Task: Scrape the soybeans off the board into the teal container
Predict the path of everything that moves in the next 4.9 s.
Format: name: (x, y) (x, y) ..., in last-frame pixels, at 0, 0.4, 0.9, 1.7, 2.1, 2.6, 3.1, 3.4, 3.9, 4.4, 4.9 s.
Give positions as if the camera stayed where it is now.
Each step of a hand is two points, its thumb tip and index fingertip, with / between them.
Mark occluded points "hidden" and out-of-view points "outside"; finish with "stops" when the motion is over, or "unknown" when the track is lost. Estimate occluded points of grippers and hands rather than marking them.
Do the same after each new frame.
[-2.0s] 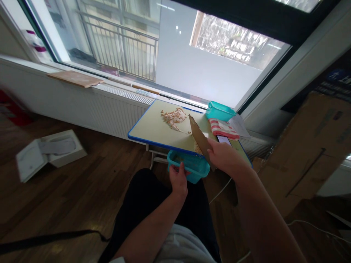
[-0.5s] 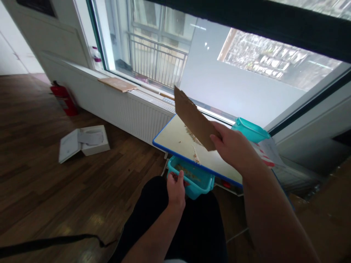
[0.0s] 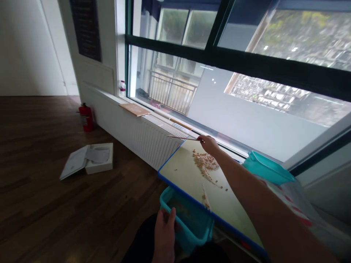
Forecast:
brown cardboard scraper: (185, 138) (184, 142) (183, 148) (180, 157) (180, 162) (185, 169) (194, 179) (197, 184) (201, 191) (208, 200) (213, 210)
teal plastic container: (186, 217) (187, 216) (190, 218) (194, 222) (195, 221) (200, 225) (207, 234) (210, 236) (213, 241) (214, 246) (222, 253)
left hand: (175, 208)/(173, 212) (177, 209)/(175, 211) (180, 212)/(177, 213) (184, 214)/(179, 218) (184, 214)/(180, 217) (190, 217)/(185, 221) (197, 223)/(191, 226) (200, 226)/(193, 229) (203, 229)/(195, 233) (202, 237)/(195, 242) (209, 246)/(201, 253)
right hand: (202, 142)/(198, 139) (202, 151)/(197, 147) (202, 155)/(196, 151) (204, 162)/(195, 157) (205, 164)/(196, 160) (211, 168)/(202, 165) (224, 176)/(213, 175) (229, 181)/(217, 179) (235, 189)/(221, 185) (245, 200)/(230, 197) (253, 206)/(237, 202)

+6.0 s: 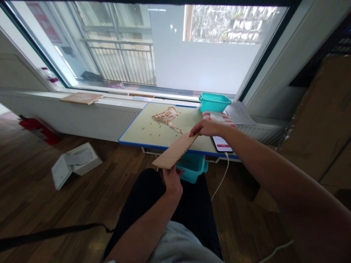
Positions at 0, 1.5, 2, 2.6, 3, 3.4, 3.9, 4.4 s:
brown cardboard scraper: (175, 151) (198, 125) (192, 125) (183, 128) (178, 129) (173, 130) (165, 129) (159, 131)
teal plastic container: (187, 166) (180, 163) (176, 161) (171, 160) (168, 160) (164, 159) (160, 159) (155, 157)
left hand: (175, 162)/(172, 162) (171, 162)/(170, 165) (167, 162)/(168, 166) (163, 162)/(163, 164) (160, 161)/(161, 164) (157, 160)/(158, 164) (154, 160)/(155, 164) (148, 158)/(150, 162)
right hand: (202, 134)/(190, 136) (209, 128)/(207, 119) (198, 137)/(200, 136) (187, 141)/(190, 140) (182, 142)/(185, 141) (176, 142)/(179, 141) (168, 143)/(172, 141) (162, 143)/(167, 143)

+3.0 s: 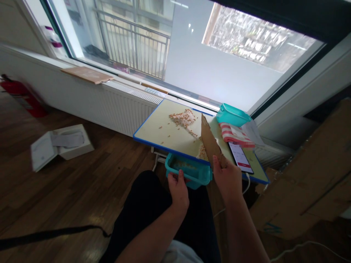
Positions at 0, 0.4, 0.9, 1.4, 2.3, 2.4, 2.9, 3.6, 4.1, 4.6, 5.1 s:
brown cardboard scraper: (210, 141) (205, 141) (197, 138) (191, 139) (185, 125) (177, 111) (167, 111) (166, 117) (166, 118) (166, 124) (169, 129)
teal plastic container: (189, 170) (184, 169) (181, 168) (174, 164) (173, 163) (173, 162) (172, 162) (171, 161) stops
left hand: (181, 170)/(179, 173) (177, 169)/(175, 172) (174, 168)/(173, 171) (168, 164)/(167, 168) (165, 161)/(164, 165) (165, 161)/(164, 165) (165, 160)/(165, 165) (163, 160)/(163, 164) (161, 158)/(159, 163) stops
right hand: (216, 158)/(215, 155) (210, 156)/(209, 154) (202, 155)/(202, 152) (195, 154)/(196, 153) (195, 144)/(196, 137) (192, 129)/(193, 123) (180, 117)/(179, 115) (181, 121)/(179, 115) (181, 123)/(179, 117) (182, 127)/(179, 122) (186, 132)/(181, 126)

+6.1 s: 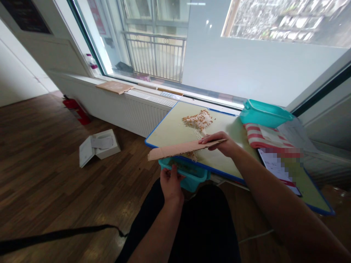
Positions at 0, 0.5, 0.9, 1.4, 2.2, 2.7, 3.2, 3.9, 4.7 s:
brown cardboard scraper: (185, 148) (186, 150) (188, 154) (190, 158) (197, 170) (207, 180) (215, 182) (275, 141) (249, 117)
teal plastic container: (184, 172) (184, 173) (191, 177) (200, 180) (212, 186) (221, 190) (230, 194) (223, 189) (221, 186)
left hand: (175, 164)/(173, 170) (174, 164)/(171, 170) (180, 166)/(177, 173) (187, 169)/(182, 175) (198, 174)/(193, 175) unknown
right hand: (207, 149)/(202, 143) (209, 148)/(204, 143) (212, 151)/(207, 145) (216, 154)/(211, 148) (226, 161)/(219, 155) (241, 170)/(232, 164) (251, 174)/(243, 167) (305, 170)/(305, 157) (260, 127)/(258, 123)

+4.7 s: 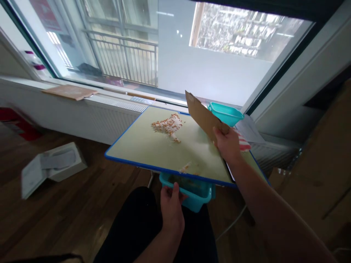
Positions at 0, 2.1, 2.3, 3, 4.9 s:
brown cardboard scraper: (206, 119) (174, 110) (175, 111) (177, 115) (159, 107)
pile of soybeans and grains: (168, 125) (168, 125) (168, 125) (169, 127) (176, 135)
right hand: (214, 128)/(214, 124) (186, 113)/(186, 110) (187, 114)/(187, 111) (191, 118)/(191, 113) (169, 110)/(170, 107)

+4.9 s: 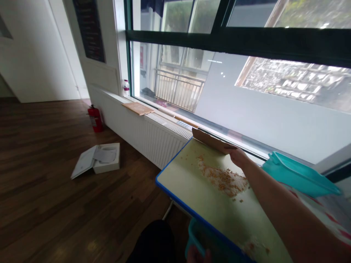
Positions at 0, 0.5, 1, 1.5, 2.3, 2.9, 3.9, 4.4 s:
brown cardboard scraper: (212, 142) (203, 142) (201, 145) (201, 149) (203, 158) (208, 168) (206, 174) (199, 174)
teal plastic container: hidden hidden (196, 238) (199, 249) (200, 256) (198, 254) (187, 245) (180, 233)
pile of soybeans and grains: (225, 180) (225, 180) (225, 180) (225, 180) (227, 180) (228, 181) (230, 185) (227, 187)
right hand: (224, 149)/(225, 145) (216, 148)/(216, 144) (216, 151)/(215, 145) (218, 153)/(217, 147) (223, 161)/(220, 155) (230, 170)/(228, 165) (228, 175)/(226, 171) (220, 175)/(218, 170)

